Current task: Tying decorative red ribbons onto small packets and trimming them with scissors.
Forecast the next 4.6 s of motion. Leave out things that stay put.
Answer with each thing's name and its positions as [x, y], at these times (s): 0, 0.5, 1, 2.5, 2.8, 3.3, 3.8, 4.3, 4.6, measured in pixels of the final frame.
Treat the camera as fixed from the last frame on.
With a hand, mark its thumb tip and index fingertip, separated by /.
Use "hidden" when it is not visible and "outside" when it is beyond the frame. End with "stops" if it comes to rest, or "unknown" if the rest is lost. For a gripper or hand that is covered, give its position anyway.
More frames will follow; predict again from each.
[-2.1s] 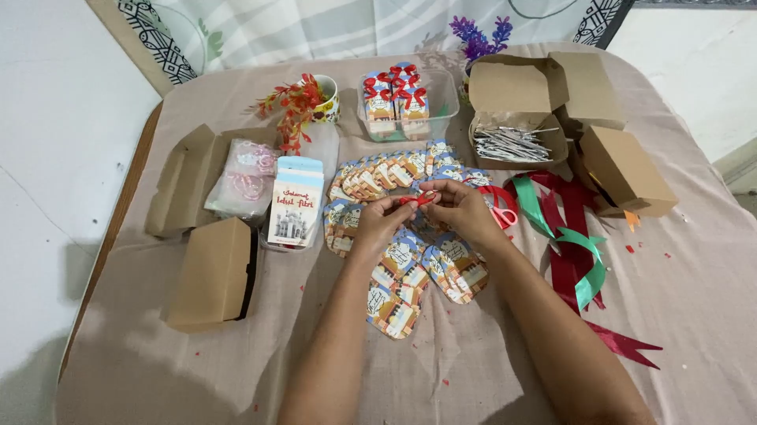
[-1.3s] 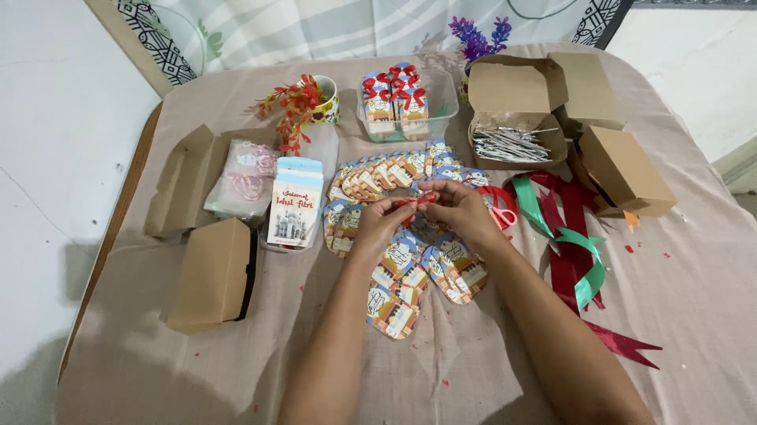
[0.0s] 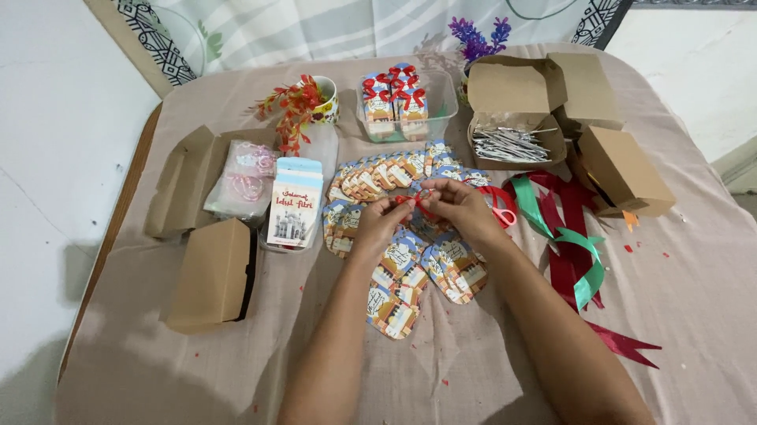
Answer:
small red ribbon bow: [416, 202] [417, 203] [416, 204] [413, 192] [411, 187] [415, 196] [390, 182] stops
silver twist tie: hidden hidden hidden [417, 184] [409, 180] [411, 192] [395, 199] stops
left hand: [416, 203]/[412, 205] [414, 206]/[412, 209] [413, 210]/[412, 213] [410, 195]/[409, 191] [404, 184]/[405, 180] [409, 195]/[409, 190] [390, 185]/[390, 182] stops
right hand: [423, 206]/[422, 185] [517, 124]/[518, 121] [519, 137]/[524, 146] [423, 171]/[419, 168] [421, 188]/[416, 183] [418, 200]/[411, 195] [405, 208]/[401, 197] [409, 215]/[402, 204] [401, 207]/[398, 201]

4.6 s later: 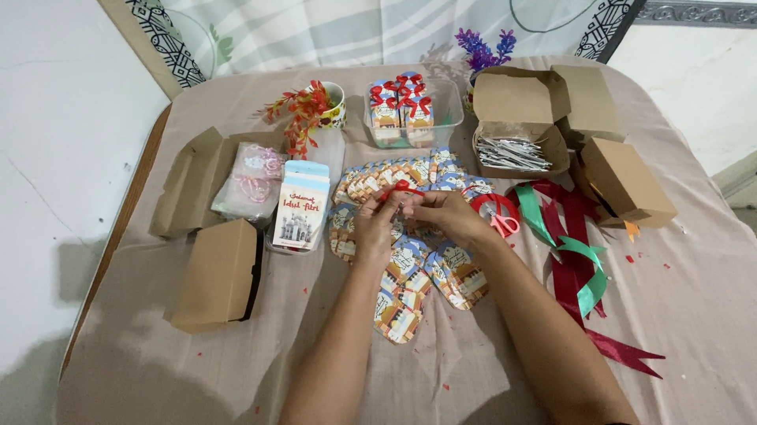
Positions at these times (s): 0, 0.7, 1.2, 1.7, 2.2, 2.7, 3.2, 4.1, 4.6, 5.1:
small red ribbon bow: [400, 189] [410, 190] [410, 191] [411, 193] [411, 194] [412, 195] [413, 196] [414, 195] [405, 191] [404, 189]
silver twist tie: [402, 203] hidden hidden hidden [520, 152] hidden hidden hidden hidden hidden
left hand: [397, 191]/[394, 185] [406, 192]/[405, 197] [407, 193]/[404, 201] [408, 195]/[405, 201] [408, 197]/[404, 205] [409, 199]/[406, 206] [411, 200]/[407, 207] [411, 197]/[408, 203] [406, 192]/[403, 198] [403, 193]/[401, 198]
right hand: [407, 212]/[403, 206] [415, 197]/[416, 192] [406, 201]/[410, 198] [408, 201]/[411, 198] [509, 155]/[510, 150] [490, 151]/[492, 149] [495, 144]/[503, 148] [444, 162]/[438, 145] [413, 194]/[413, 178] [406, 198]/[408, 181]

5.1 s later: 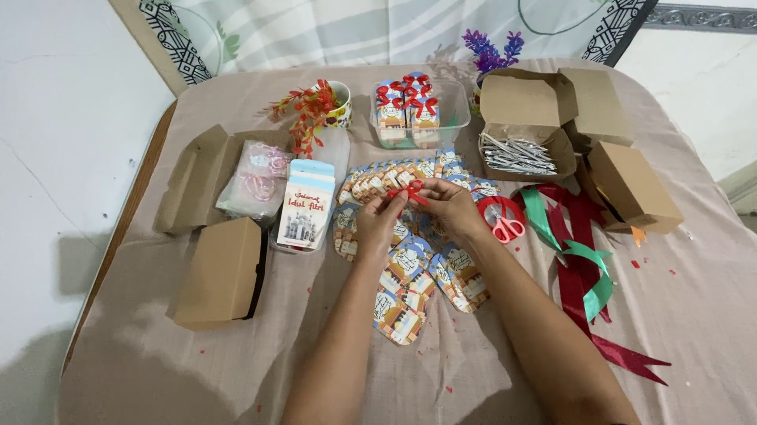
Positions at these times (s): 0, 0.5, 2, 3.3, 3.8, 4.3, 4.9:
small red ribbon bow: [409, 190] [404, 189] [394, 188] [406, 195] [406, 200] [405, 205] [399, 207]
silver twist tie: hidden hidden [396, 194] hidden [408, 205] [407, 212] [405, 202]
right hand: [410, 200]/[413, 182] [406, 205]/[408, 199] [406, 198]/[397, 193] [410, 197]/[406, 195] stops

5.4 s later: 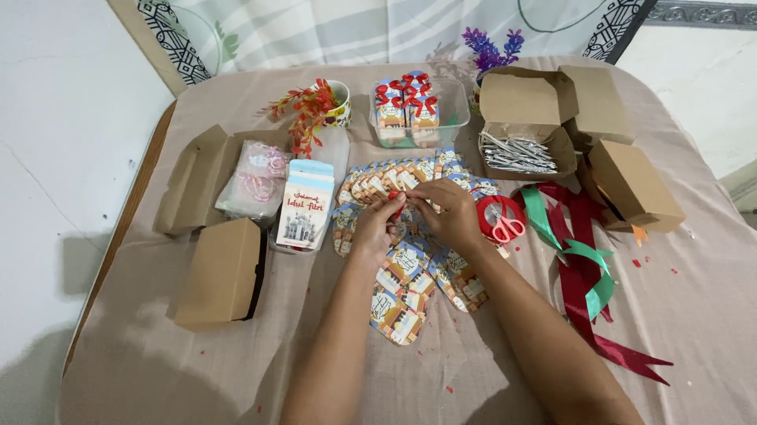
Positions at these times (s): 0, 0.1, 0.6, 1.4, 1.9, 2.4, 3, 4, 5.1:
right hand: [410, 197]/[408, 193] [412, 195]/[407, 192] [411, 202]/[411, 196] [418, 202]/[421, 212] [408, 204]/[409, 182] [408, 197]/[406, 190] [415, 202]/[414, 198] [415, 197]/[412, 193] [411, 198]/[408, 193]

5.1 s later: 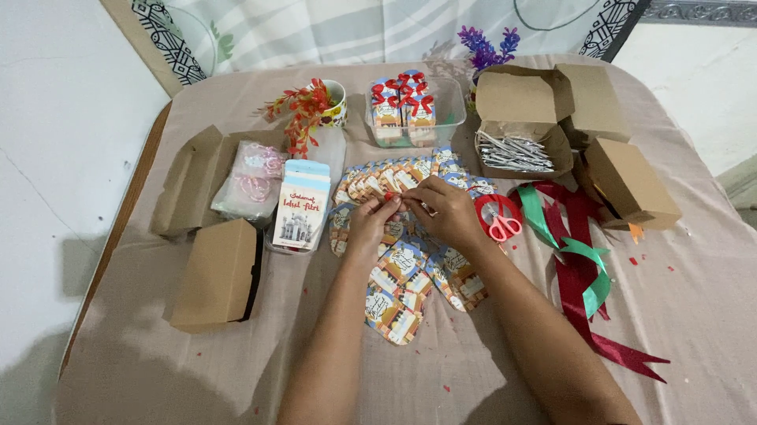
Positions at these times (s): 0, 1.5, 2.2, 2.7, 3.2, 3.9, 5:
left hand: [398, 200]/[401, 203] [396, 199]/[400, 199] [399, 198]/[401, 199] [388, 193]/[394, 206] [384, 200]/[387, 207] [393, 200]/[385, 196] [401, 198]/[398, 190]

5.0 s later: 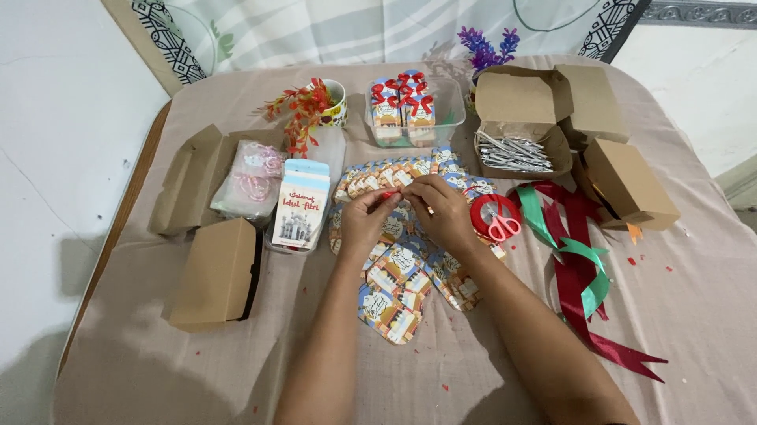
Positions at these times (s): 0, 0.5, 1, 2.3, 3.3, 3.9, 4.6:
left hand: [400, 198]/[398, 190] [398, 196]/[399, 189] [400, 200]/[403, 191] [396, 196]/[383, 186] [393, 194]/[392, 189] [399, 195]/[398, 190] [395, 201]/[397, 205]
right hand: [406, 191]/[403, 189] [423, 186]/[413, 172] [410, 196]/[397, 183] [411, 198]/[402, 171] [422, 171]/[412, 195] [408, 192]/[406, 193] [402, 201]/[399, 194]

